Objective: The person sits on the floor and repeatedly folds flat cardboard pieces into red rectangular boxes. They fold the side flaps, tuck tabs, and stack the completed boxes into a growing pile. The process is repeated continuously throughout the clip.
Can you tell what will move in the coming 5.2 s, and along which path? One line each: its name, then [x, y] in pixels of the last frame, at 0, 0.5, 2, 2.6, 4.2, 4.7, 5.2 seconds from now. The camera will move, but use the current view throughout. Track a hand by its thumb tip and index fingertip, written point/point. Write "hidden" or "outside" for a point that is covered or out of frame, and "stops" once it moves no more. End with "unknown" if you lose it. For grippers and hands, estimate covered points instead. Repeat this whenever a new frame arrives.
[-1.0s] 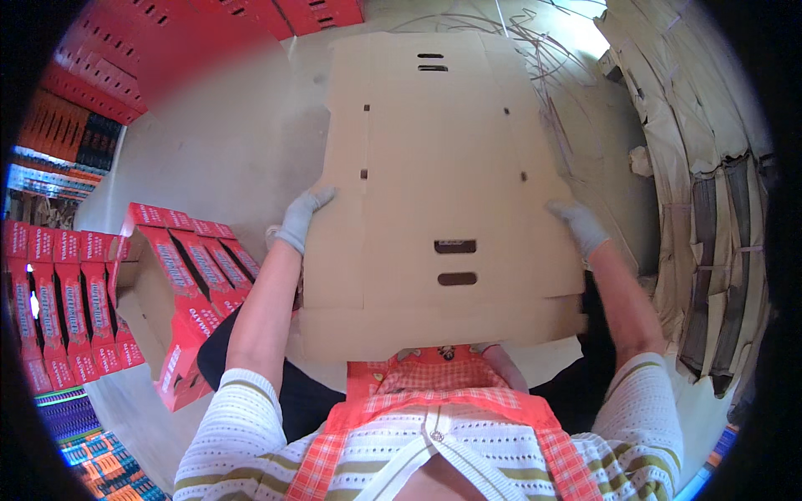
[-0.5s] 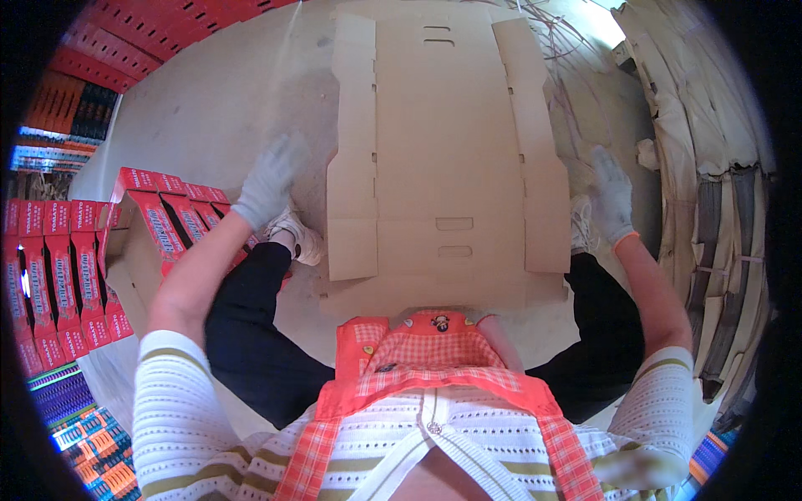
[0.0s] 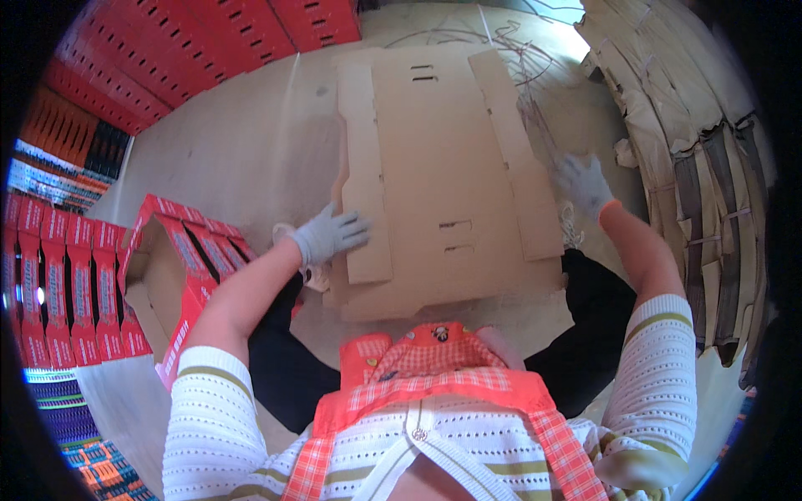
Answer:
red cardboard tomato box: [445, 175] [442, 182] [458, 138] [346, 182] [398, 175] [461, 155] [452, 153]
left hand: [338, 249]/[366, 236] [388, 183]/[389, 169] [424, 261]/[433, 250] [465, 262]/[430, 161] [410, 339]/[405, 266] [525, 313]/[470, 217] [501, 320]/[443, 230]
right hand: [566, 191]/[553, 179] [528, 168]/[532, 160] [536, 180]/[519, 113] [437, 150]/[464, 109] [470, 247]/[468, 239] [496, 266]/[508, 232] [380, 179]/[381, 165]

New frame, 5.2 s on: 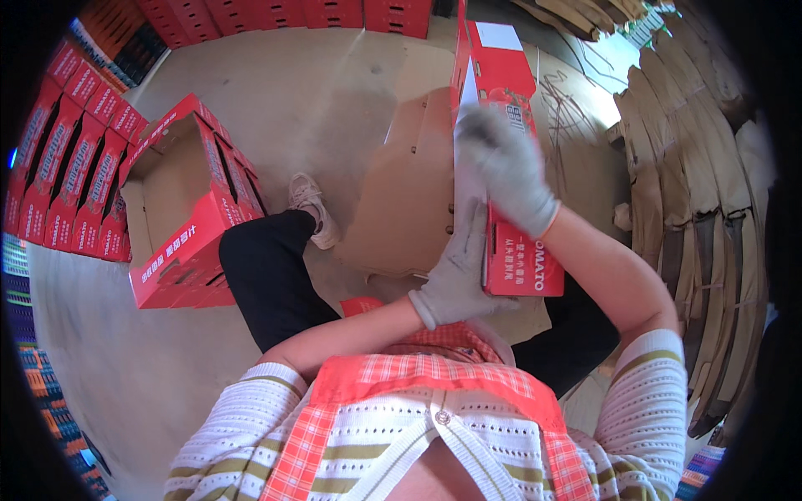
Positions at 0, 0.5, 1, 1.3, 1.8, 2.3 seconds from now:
red cardboard tomato box: [501, 157] [433, 143] [467, 178] [475, 204] [461, 197] [489, 180]
left hand: [510, 303]/[488, 209] [470, 308]/[496, 287] [380, 185]/[388, 180] [428, 220]/[415, 206] [380, 250]/[393, 227] [413, 234]/[408, 216]
right hand: [467, 146]/[467, 136] [508, 181]/[506, 175] [498, 254]/[500, 237] [531, 233]/[543, 225] [514, 276]/[520, 240] [565, 210]/[558, 191]

